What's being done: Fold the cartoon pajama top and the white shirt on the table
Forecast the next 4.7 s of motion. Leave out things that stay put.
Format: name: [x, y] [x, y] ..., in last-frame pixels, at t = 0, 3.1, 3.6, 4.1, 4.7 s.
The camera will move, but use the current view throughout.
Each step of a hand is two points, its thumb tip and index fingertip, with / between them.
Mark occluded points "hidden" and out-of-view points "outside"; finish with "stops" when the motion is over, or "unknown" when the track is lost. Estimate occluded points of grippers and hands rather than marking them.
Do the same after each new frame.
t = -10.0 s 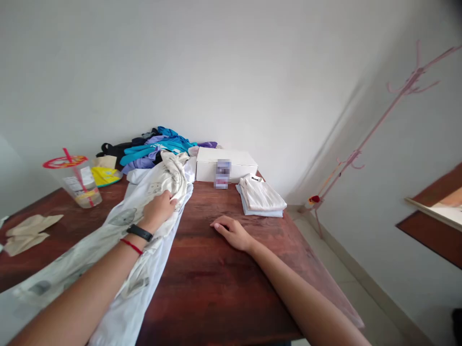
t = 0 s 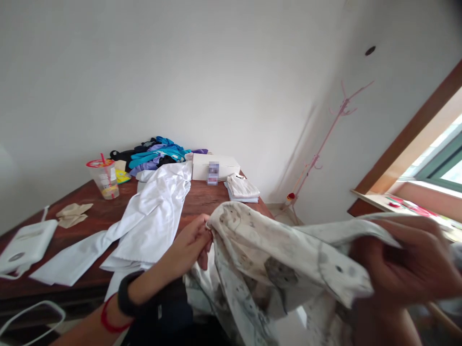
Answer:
cream cartoon-print pajama top: [271, 269] [210, 263] [209, 262] [208, 267] [212, 264]
left hand: [218, 229]/[217, 232] [157, 223]/[150, 226] [133, 240]/[134, 237] unknown
right hand: [352, 225]/[355, 232] [251, 211]/[248, 207] stops

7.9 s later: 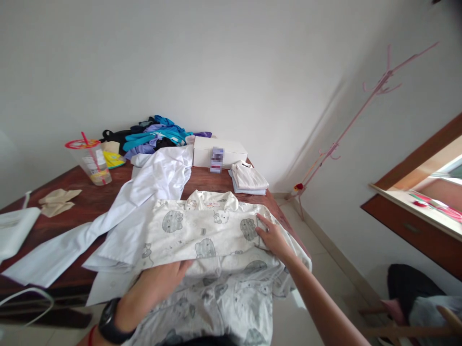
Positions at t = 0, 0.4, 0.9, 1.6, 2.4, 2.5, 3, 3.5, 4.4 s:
left hand: [191, 262]/[197, 245] [184, 246]/[194, 232] [173, 211]/[163, 211] [187, 224]/[188, 205] [185, 249]/[189, 225] [186, 249]/[189, 225] [233, 251]/[236, 231] [236, 247]/[240, 228] [254, 256]/[256, 243]
right hand: [258, 226]/[255, 213] [256, 228]/[255, 215] [257, 228]/[257, 215] [243, 229]/[242, 216] [255, 238]/[253, 225] [270, 240]/[266, 229] [300, 254]/[300, 252] unknown

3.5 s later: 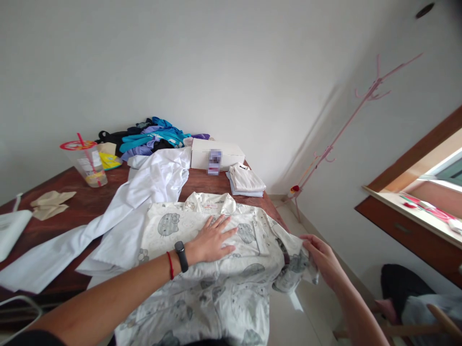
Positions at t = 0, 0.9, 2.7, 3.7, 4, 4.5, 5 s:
left hand: [234, 249]/[238, 230] [252, 257]/[254, 244] [267, 304]/[262, 245] [216, 214]/[216, 212] [212, 219]/[224, 222] [193, 213]/[215, 219] [160, 246]/[177, 236]

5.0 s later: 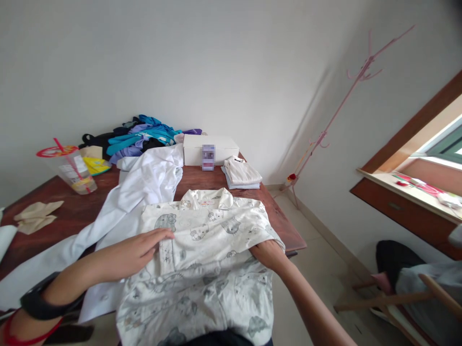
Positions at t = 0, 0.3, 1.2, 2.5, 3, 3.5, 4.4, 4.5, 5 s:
left hand: [156, 249]/[174, 237] [181, 244]/[182, 235] [182, 225]/[179, 217] [166, 211]/[176, 209] [159, 216]/[163, 211] [160, 239]/[169, 225] [152, 246]/[157, 231] [152, 247]/[158, 228] [154, 236]/[143, 211]

